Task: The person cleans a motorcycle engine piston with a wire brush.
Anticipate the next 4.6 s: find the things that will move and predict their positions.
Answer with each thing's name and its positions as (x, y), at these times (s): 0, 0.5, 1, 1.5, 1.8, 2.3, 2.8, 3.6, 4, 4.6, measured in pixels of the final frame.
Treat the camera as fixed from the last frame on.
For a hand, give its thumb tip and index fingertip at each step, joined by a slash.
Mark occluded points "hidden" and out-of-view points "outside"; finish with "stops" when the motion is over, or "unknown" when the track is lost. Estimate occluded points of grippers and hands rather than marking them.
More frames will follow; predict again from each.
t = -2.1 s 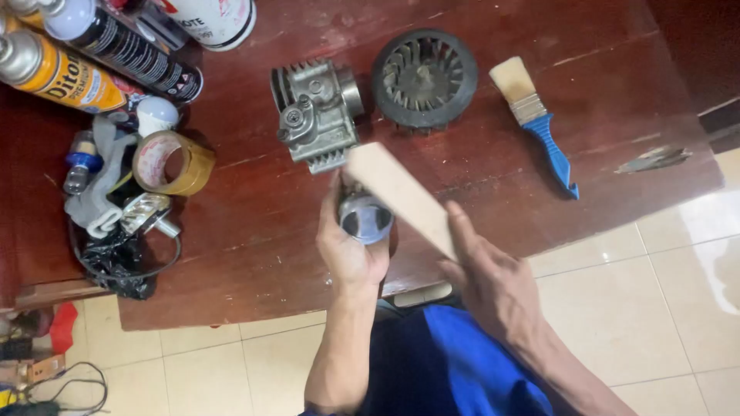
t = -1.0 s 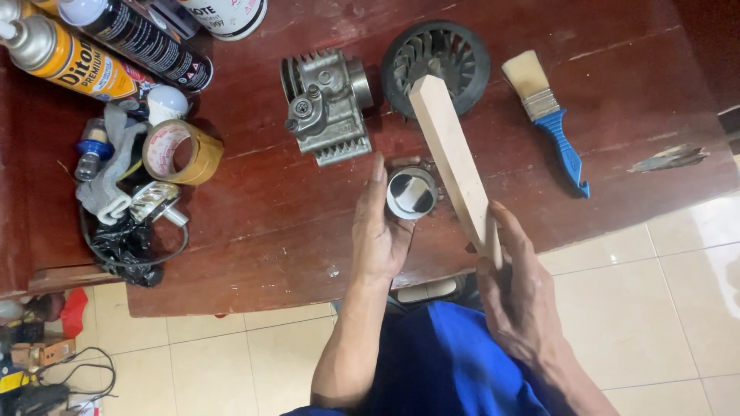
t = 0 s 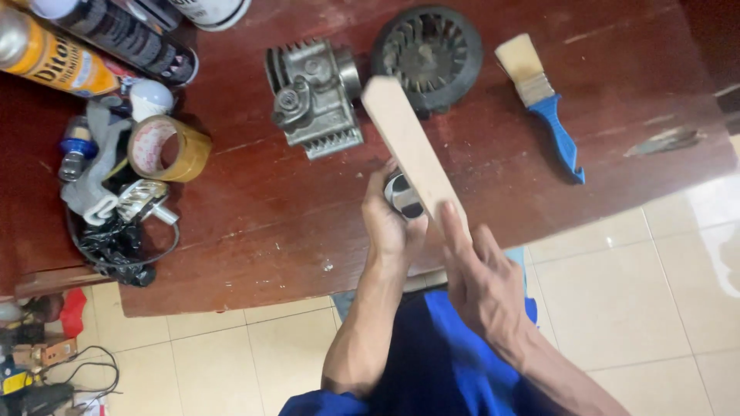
metal engine piston: (404, 194) (392, 207) (382, 206) (412, 204) (416, 197) (421, 188) (423, 186) (424, 191) (417, 186) (406, 195)
wooden wire brush: (425, 173) (399, 175) (424, 211) (428, 164) (441, 182) (429, 140) (444, 199) (428, 168) (505, 113) (531, 159)
left hand: (383, 166)/(404, 163) (378, 179)/(415, 168) (363, 177)/(384, 172) (391, 175)/(411, 168) (399, 168)/(419, 162) (401, 157)/(418, 155) (403, 156)/(424, 152) (403, 162)/(423, 150) (387, 160)/(412, 158) (373, 164)/(408, 171)
right hand: (455, 253)/(448, 202) (447, 259)/(433, 209) (455, 275)/(446, 231) (454, 244)/(449, 198) (461, 250)/(458, 207) (462, 231)/(456, 187) (466, 259)/(458, 220) (455, 234)/(450, 192) (525, 199)/(564, 138) (528, 233)/(533, 210)

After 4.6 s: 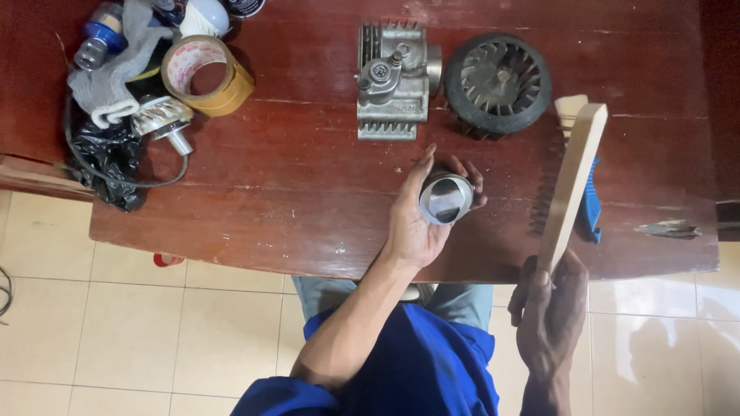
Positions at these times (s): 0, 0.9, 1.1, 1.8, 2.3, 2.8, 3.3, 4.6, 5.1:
wooden wire brush: (567, 202) (484, 248) (495, 235) (479, 232) (480, 228) (507, 215) (564, 208) (481, 176) (476, 173)
left hand: (422, 156)/(456, 175) (418, 162)/(439, 166) (424, 166)/(445, 171) (411, 173)/(430, 172) (446, 184)/(438, 166) (422, 175)/(435, 174) (424, 165)/(451, 179) (423, 170)/(440, 175) (419, 175)/(437, 179)
right hand: (547, 269)/(548, 249) (485, 309)/(503, 262) (491, 295)/(517, 247) (474, 296)/(501, 247) (477, 291)/(503, 243) (500, 278)/(530, 228) (551, 279)/(549, 255) (473, 237)/(523, 194) (471, 233)/(515, 189)

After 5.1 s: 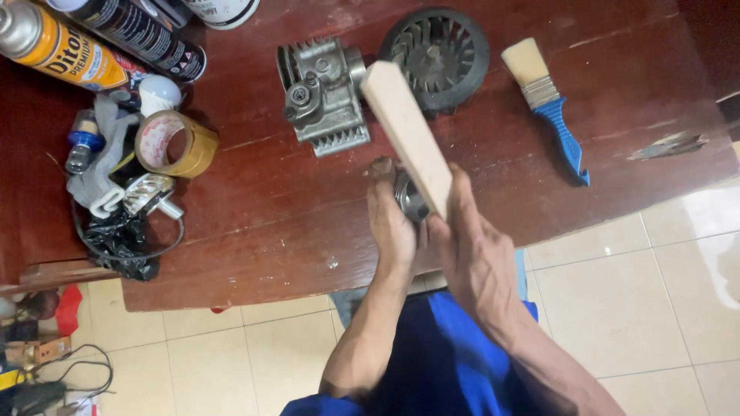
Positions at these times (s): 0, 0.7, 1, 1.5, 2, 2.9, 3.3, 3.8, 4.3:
metal engine piston: (409, 196) (406, 205) (418, 198) (413, 196) (411, 197) (394, 176) (394, 183) (386, 182) (387, 179)
wooden wire brush: (421, 157) (415, 169) (434, 143) (426, 146) (458, 131) (456, 216) (449, 217) (442, 226) (443, 223)
left hand: (381, 173)/(402, 170) (378, 173)/(401, 169) (380, 172)/(403, 167) (378, 172)/(402, 168) (380, 168)/(394, 166) (350, 153)/(378, 143) (355, 161)/(388, 143) (352, 156)/(390, 137) (353, 154)/(390, 132)
right hand: (435, 216)/(463, 160) (434, 219)/(464, 163) (443, 207)/(475, 154) (440, 212)/(469, 157) (467, 194)/(498, 140) (468, 267)/(474, 207) (458, 265)/(461, 207) (452, 277)/(452, 226) (457, 275)/(457, 222)

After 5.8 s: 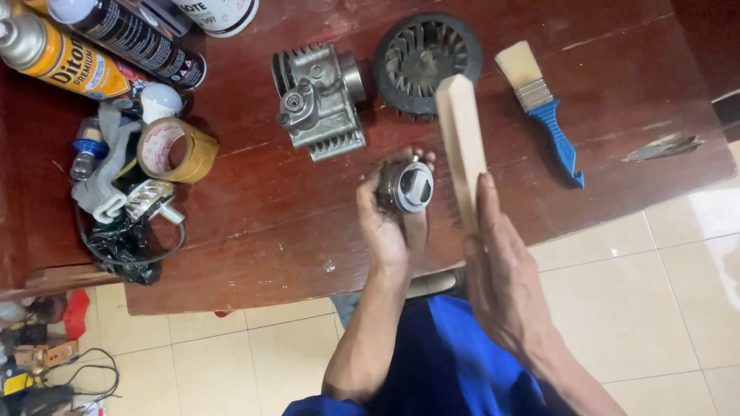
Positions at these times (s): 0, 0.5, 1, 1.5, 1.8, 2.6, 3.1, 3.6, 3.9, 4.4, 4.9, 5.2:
wooden wire brush: (467, 173) (433, 162) (426, 133) (419, 138) (422, 123) (411, 130) (494, 132) (408, 156) (401, 131) (420, 167) (421, 152) (418, 182)
left hand: (373, 173)/(406, 151) (379, 164)/(417, 159) (397, 179)/(430, 179) (422, 189)/(401, 164) (398, 183)/(421, 171) (383, 182)/(411, 168) (366, 158)/(412, 150) (368, 166)/(393, 149) (379, 168)/(410, 157) (369, 161)/(393, 152) (383, 161)/(416, 159) (381, 160)/(413, 159)
right hand: (474, 239)/(492, 173) (441, 235)/(462, 164) (434, 209)/(454, 142) (431, 212)/(446, 145) (432, 203)/(449, 136) (424, 207)/(439, 143) (496, 193)/(520, 148) (423, 218)/(449, 151) (414, 199)/(441, 130) (435, 223)/(458, 159) (436, 213)/(459, 151) (435, 240)/(455, 182)

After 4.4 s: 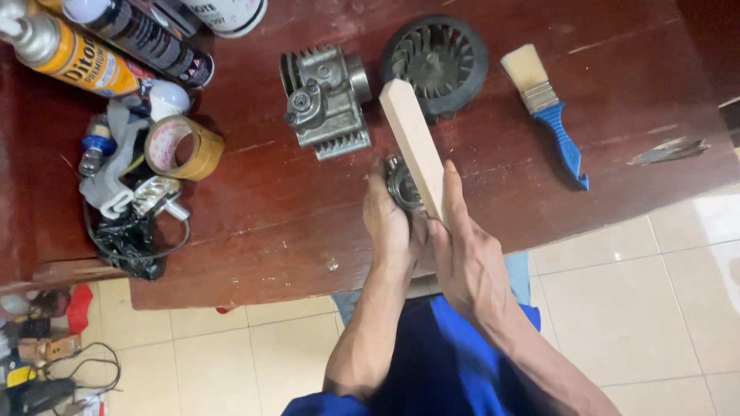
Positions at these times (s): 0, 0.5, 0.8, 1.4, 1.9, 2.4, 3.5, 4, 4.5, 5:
metal engine piston: (405, 185) (413, 181) (410, 186) (412, 181) (419, 177) (419, 179) (418, 189) (421, 134) (435, 105) (439, 105)
wooden wire brush: (423, 169) (424, 154) (421, 183) (420, 151) (432, 179) (413, 138) (503, 108) (475, 177) (473, 157) (448, 107)
left hand: (373, 162)/(396, 154) (386, 162)/(419, 161) (384, 161)/(416, 161) (388, 164)/(421, 168) (393, 159)/(424, 152) (391, 159)/(427, 148) (378, 158)/(417, 148) (384, 100)/(426, 96) (405, 67)/(444, 67) (409, 93)/(454, 109)
right hand: (436, 224)/(461, 161) (438, 214)/(462, 154) (437, 240)/(458, 183) (434, 213)/(459, 155) (446, 233)/(466, 175) (431, 201)/(451, 140) (507, 172)/(519, 126) (487, 223)/(503, 159) (477, 204)/(493, 143) (455, 162)/(467, 98)

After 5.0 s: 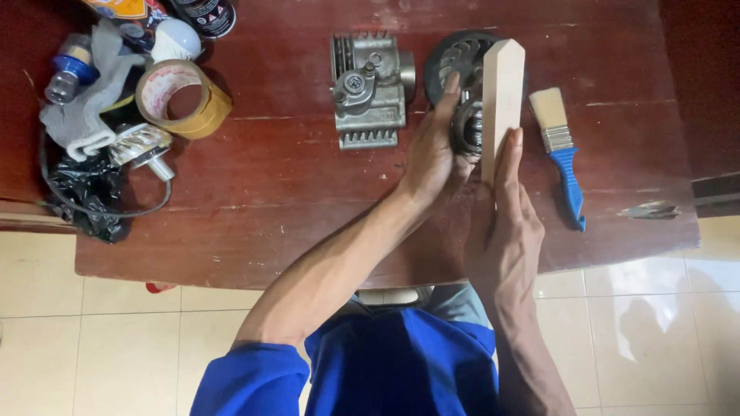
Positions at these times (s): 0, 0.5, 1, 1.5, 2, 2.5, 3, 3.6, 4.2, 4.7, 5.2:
metal engine piston: (468, 127) (454, 133) (462, 130) (464, 141) (461, 143) (489, 147) (469, 144) (470, 143) (465, 142) (457, 137) (469, 129)
wooden wire brush: (498, 132) (469, 145) (477, 129) (488, 93) (471, 135) (513, 113) (500, 108) (595, 143) (570, 179) (519, 207) (534, 203)
left hand: (445, 107)/(479, 134) (438, 98)/(481, 96) (443, 94)/(483, 105) (438, 109)/(478, 132) (444, 106)/(481, 110) (472, 114)/(488, 113) (448, 109)/(480, 122) (446, 93)/(500, 107) (434, 93)/(482, 103) (437, 95)/(467, 98) (449, 91)/(488, 78)
right hand: (487, 186)/(522, 129) (465, 197)/(493, 144) (472, 185)/(500, 131) (482, 152)/(513, 95) (464, 190)/(492, 146) (498, 171)/(533, 118) (488, 164)/(522, 113) (589, 173)/(627, 133) (569, 204)/(554, 189) (516, 231)/(519, 198) (530, 231)/(539, 195)

